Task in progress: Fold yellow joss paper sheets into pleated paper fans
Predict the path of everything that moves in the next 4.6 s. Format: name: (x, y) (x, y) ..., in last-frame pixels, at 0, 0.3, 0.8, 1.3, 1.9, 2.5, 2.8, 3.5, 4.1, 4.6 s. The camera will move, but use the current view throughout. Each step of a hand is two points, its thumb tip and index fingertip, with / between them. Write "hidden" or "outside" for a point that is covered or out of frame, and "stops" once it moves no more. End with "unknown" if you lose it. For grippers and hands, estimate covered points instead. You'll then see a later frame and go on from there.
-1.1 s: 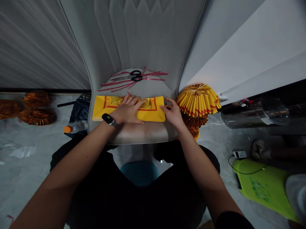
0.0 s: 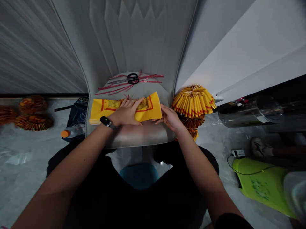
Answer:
left hand: (142, 125)/(143, 98) (142, 125)/(144, 98) (142, 126)/(144, 100) (141, 126)/(144, 105) (145, 124)/(145, 106) (140, 118)/(145, 104) (139, 113)/(143, 102) (140, 112)/(140, 98) (141, 117)/(144, 108) (141, 117)/(144, 111)
right hand: (159, 104)/(155, 109) (158, 105)/(155, 108) (154, 111)/(155, 115) (155, 111)/(154, 113) (158, 108)/(159, 111) (150, 120)/(148, 117) (151, 121)/(149, 117) (152, 119)/(152, 111) (157, 111)/(157, 99) (154, 112)/(153, 102)

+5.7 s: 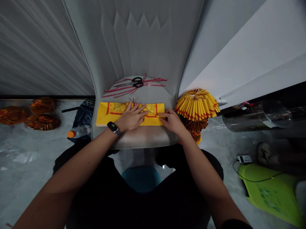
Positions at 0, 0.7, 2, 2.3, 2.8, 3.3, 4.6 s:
left hand: (143, 118)/(149, 112) (145, 120)/(149, 112) (145, 118)/(144, 106) (145, 118)/(145, 106) (148, 118)/(157, 114) (133, 110)/(134, 105) (132, 113)/(140, 111)
right hand: (160, 118)/(156, 114) (163, 122)/(161, 121) (158, 122)/(154, 116) (170, 134)/(164, 126) (163, 119)/(160, 116) (154, 118)/(157, 121) (156, 109)/(158, 101)

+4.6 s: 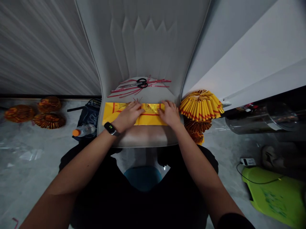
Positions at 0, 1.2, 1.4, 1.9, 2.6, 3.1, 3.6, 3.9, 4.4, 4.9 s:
left hand: (137, 112)/(144, 112) (143, 121)/(150, 116) (142, 120)/(149, 115) (141, 120)/(145, 110) (144, 115)/(149, 106) (148, 116)/(147, 107) (147, 116)/(146, 106) (147, 116)/(146, 105) (147, 115)/(145, 103) (132, 111)/(125, 99)
right hand: (160, 109)/(162, 102) (155, 125)/(151, 119) (153, 125)/(148, 116) (152, 125)/(147, 121) (152, 126)/(147, 122) (151, 125)/(148, 118) (140, 125)/(147, 109) (151, 136)/(160, 119) (169, 117)/(167, 117) (158, 111)/(157, 104)

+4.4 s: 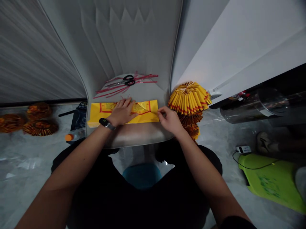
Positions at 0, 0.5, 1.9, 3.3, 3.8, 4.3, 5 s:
left hand: (136, 113)/(134, 101) (120, 110)/(112, 98) (136, 120)/(138, 113) (139, 119)/(138, 109) (139, 115)/(137, 105) (139, 115)/(135, 103) (122, 112)/(111, 107)
right hand: (158, 113)/(156, 113) (145, 108)/(144, 101) (151, 108)/(155, 98) (155, 121)/(148, 114) (141, 126)/(146, 112) (137, 129)/(146, 111) (140, 112)/(148, 110)

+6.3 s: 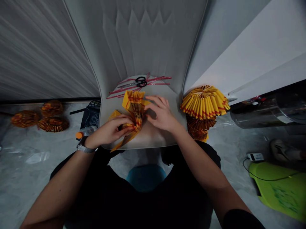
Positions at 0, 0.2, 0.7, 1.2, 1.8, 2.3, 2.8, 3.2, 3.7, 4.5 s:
yellow joss paper bundle with red and gold print: (134, 121) (133, 125) (133, 125) (132, 124) (130, 123) (136, 117) (142, 123) (137, 124) (137, 112) (134, 106)
left hand: (134, 129)/(134, 128) (127, 130)/(130, 133) (128, 132)/(128, 132) (128, 131)/(128, 133) (129, 128)/(126, 125) (142, 125)/(136, 121) (141, 131)/(136, 130) (135, 133)/(131, 133) (137, 114)/(138, 110) (136, 108)/(137, 101)
right hand: (149, 115)/(144, 111) (149, 117)/(146, 117) (150, 115)/(148, 113) (150, 114)/(149, 113) (153, 109)/(157, 95) (135, 128)/(136, 106) (151, 106)/(154, 99) (153, 104)/(156, 101) (139, 132)/(139, 134) (130, 135)/(139, 106)

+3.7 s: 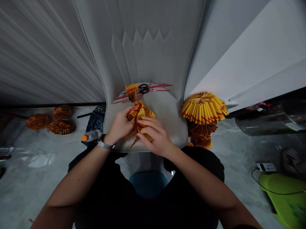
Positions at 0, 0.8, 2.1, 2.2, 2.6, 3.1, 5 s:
yellow joss paper bundle with red and gold print: (138, 116) (136, 111) (138, 116) (139, 117) (140, 124) (145, 125) (136, 129)
left hand: (138, 118)/(140, 114) (138, 112)/(139, 107) (131, 115)/(125, 116) (132, 115)/(125, 114) (143, 123)/(129, 101) (144, 122)/(130, 97) (134, 110)/(139, 109)
right hand: (140, 135)/(139, 137) (131, 137)/(140, 111) (152, 110)/(157, 103) (155, 107)/(145, 109) (150, 113)/(154, 106) (158, 104)/(154, 100) (145, 152)/(135, 151)

